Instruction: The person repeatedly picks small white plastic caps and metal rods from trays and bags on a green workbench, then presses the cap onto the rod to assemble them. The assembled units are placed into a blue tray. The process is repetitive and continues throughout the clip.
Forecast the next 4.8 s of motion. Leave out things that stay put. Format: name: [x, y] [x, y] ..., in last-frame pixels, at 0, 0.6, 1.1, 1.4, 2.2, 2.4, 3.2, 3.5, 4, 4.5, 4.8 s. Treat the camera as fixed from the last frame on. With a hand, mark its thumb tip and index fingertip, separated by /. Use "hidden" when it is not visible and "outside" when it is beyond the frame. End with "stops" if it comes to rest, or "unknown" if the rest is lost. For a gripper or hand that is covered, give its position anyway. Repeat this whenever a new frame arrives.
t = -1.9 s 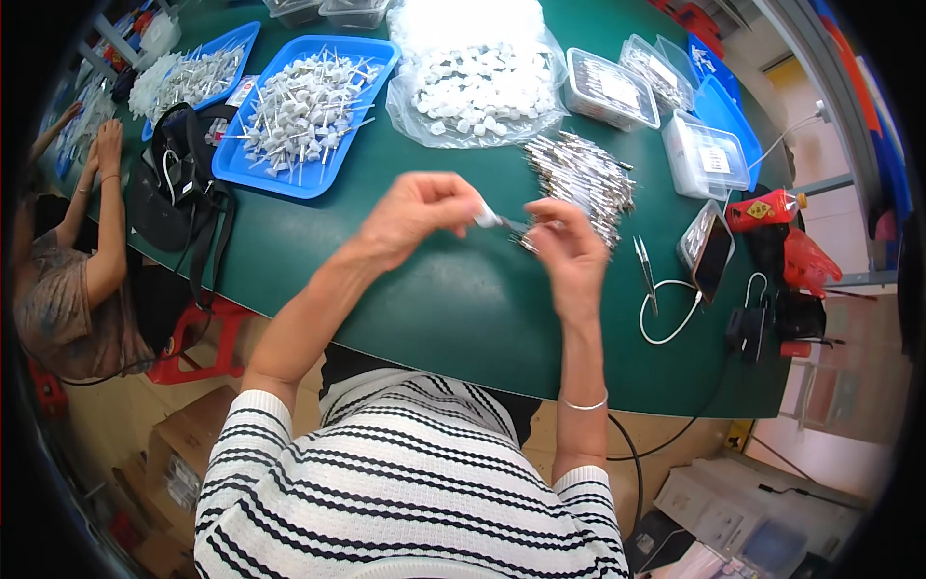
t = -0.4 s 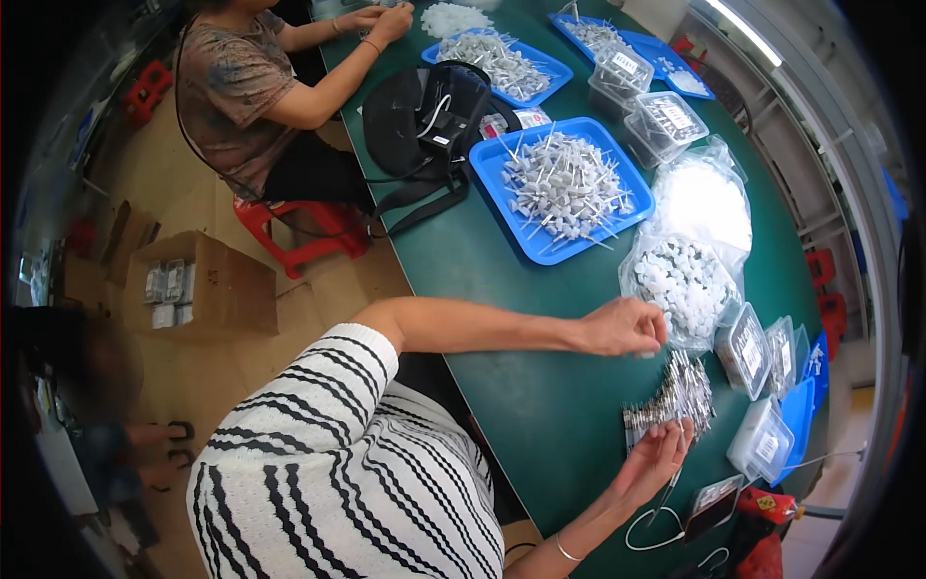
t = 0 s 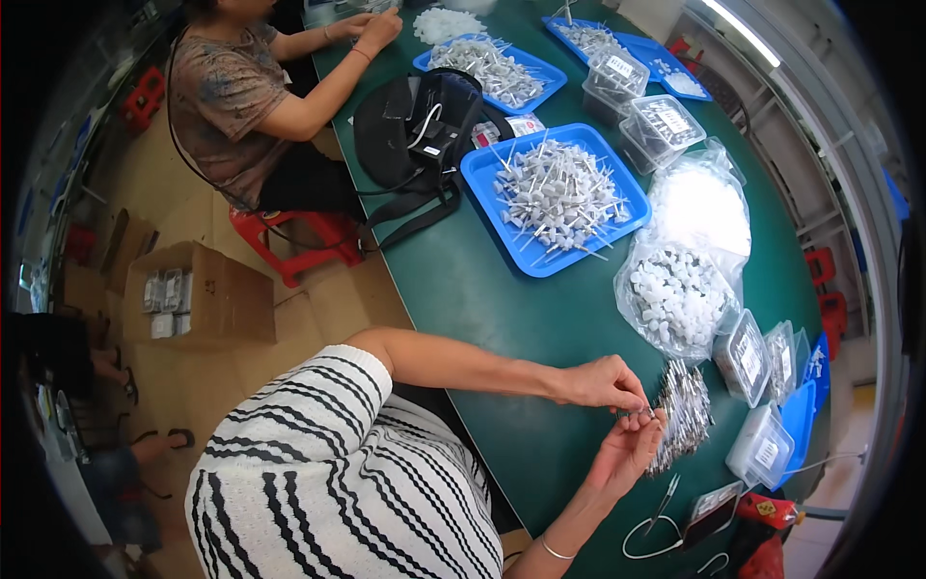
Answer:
small white plastic cap: [645, 411] [645, 409] [632, 397] stops
left hand: [641, 406]/[645, 410] [638, 403]/[642, 403] [628, 390]/[629, 391] [629, 391]/[635, 391] [628, 401]/[633, 400] [629, 401]/[628, 401] [629, 395]/[635, 394] stops
right hand: [658, 424]/[656, 411] [658, 420]/[653, 412] [650, 422]/[654, 416] [652, 423]/[657, 417] [652, 424]/[658, 418] [649, 422]/[655, 415] [651, 425]/[653, 423] [649, 424]/[651, 423] [646, 421]/[648, 422] stops

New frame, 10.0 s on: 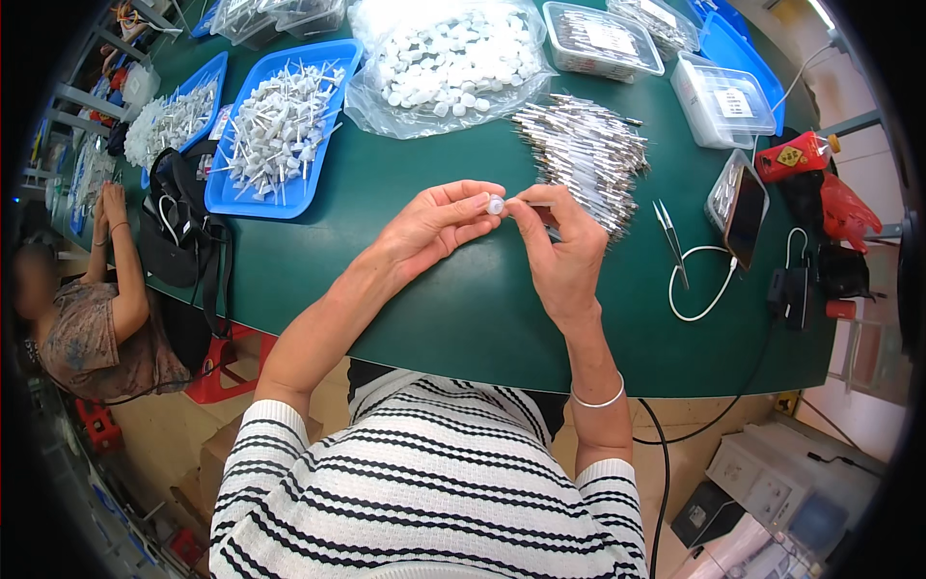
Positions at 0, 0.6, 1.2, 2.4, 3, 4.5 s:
thin metal rod: [535, 204] [534, 202] [535, 202] [533, 201] [522, 204] [511, 209]
right hand: [516, 204]/[522, 198] [513, 203]/[523, 202] [514, 202]/[522, 202] [514, 201]/[524, 204] [519, 209]/[524, 199] [510, 212]/[519, 221]

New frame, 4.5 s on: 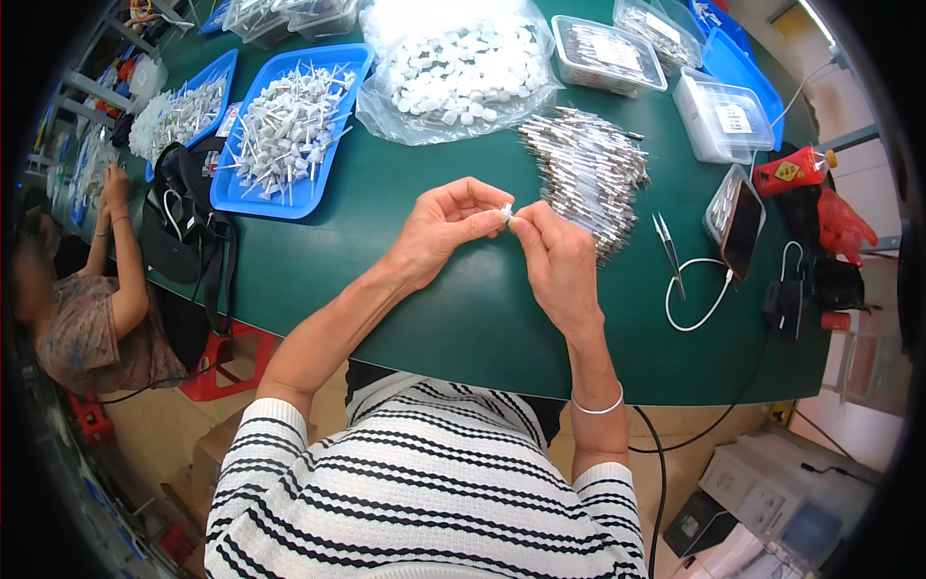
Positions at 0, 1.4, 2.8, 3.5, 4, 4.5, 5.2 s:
small white plastic cap: [505, 213] [526, 212] [507, 221] hidden hidden [483, 164] [500, 197]
thin metal rod: [517, 219] hidden hidden hidden hidden [571, 198] [547, 204]
left hand: [498, 217]/[506, 206] [502, 214]/[507, 193] [492, 201]/[494, 217] [270, 117]/[257, 125] [451, 120]/[445, 114] [473, 159]/[472, 156] [488, 190]/[493, 191]
right hand: [515, 222]/[524, 231] [522, 222]/[520, 214] [506, 235]/[515, 226] [557, 245]/[560, 241] [542, 226]/[544, 218] [562, 201]/[553, 180] [537, 208]/[530, 195]

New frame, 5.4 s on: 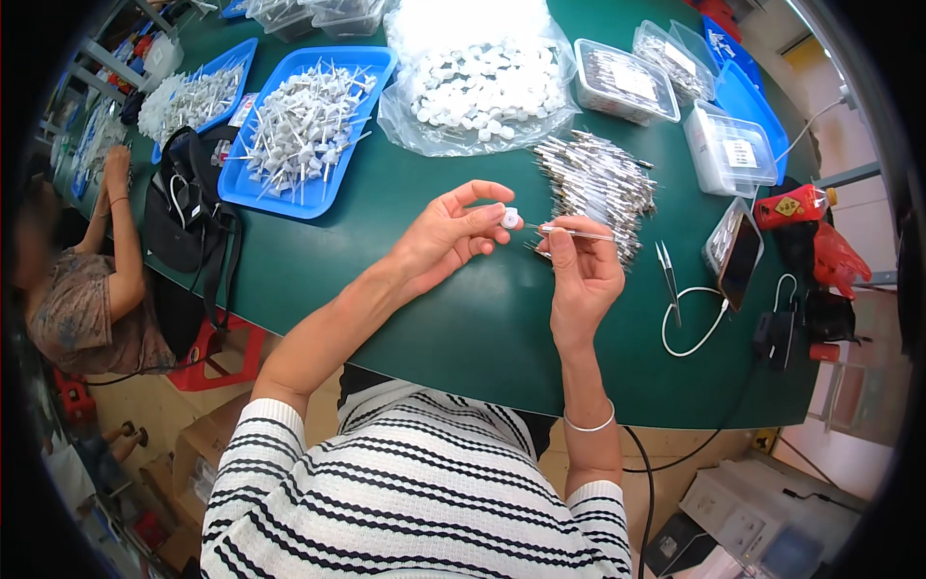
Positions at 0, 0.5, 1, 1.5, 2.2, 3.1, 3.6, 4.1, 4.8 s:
small white plastic cap: [509, 217] [516, 227] [516, 230] [516, 232] [513, 234] [511, 238] [511, 235] [515, 224] [516, 239]
thin metal rod: [574, 233] [572, 235] [568, 236] [563, 236] [558, 235] [553, 234] [545, 239] [536, 239] [529, 245]
left hand: [498, 206]/[508, 208] [501, 220]/[520, 213] [505, 221]/[524, 217] [507, 220]/[524, 220] [506, 221]/[522, 224] [505, 224]/[522, 229] [504, 226]/[520, 226] [506, 226]/[515, 205] [508, 243]/[515, 228]
right hand: [555, 233]/[557, 222] [548, 233]/[553, 227] [543, 233]/[548, 229] [538, 234]/[544, 230] [533, 232]/[539, 230] [533, 238]/[543, 237] [524, 243]/[532, 232] [535, 244]/[534, 244] [533, 249]/[527, 258]

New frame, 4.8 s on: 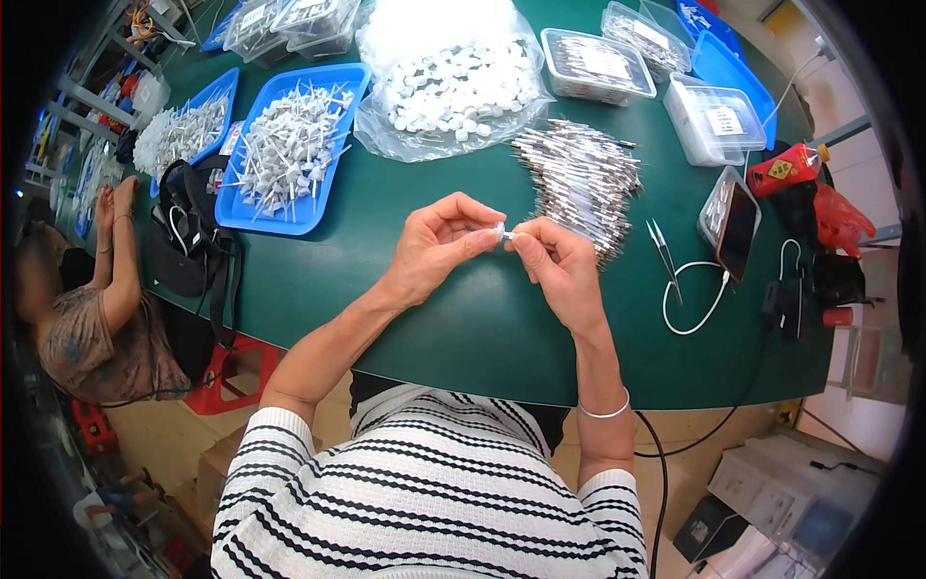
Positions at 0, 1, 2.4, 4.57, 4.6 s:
small white plastic cap: [499, 232] [505, 235] [495, 232] [490, 255] [489, 254]
left hand: [491, 236]/[497, 221] [498, 250]/[498, 232] [482, 215]/[490, 226] [492, 256]/[485, 254] [489, 260]/[482, 259]
right hand: [517, 239]/[513, 249] [516, 240]/[502, 238] [498, 249]/[501, 235] unknown

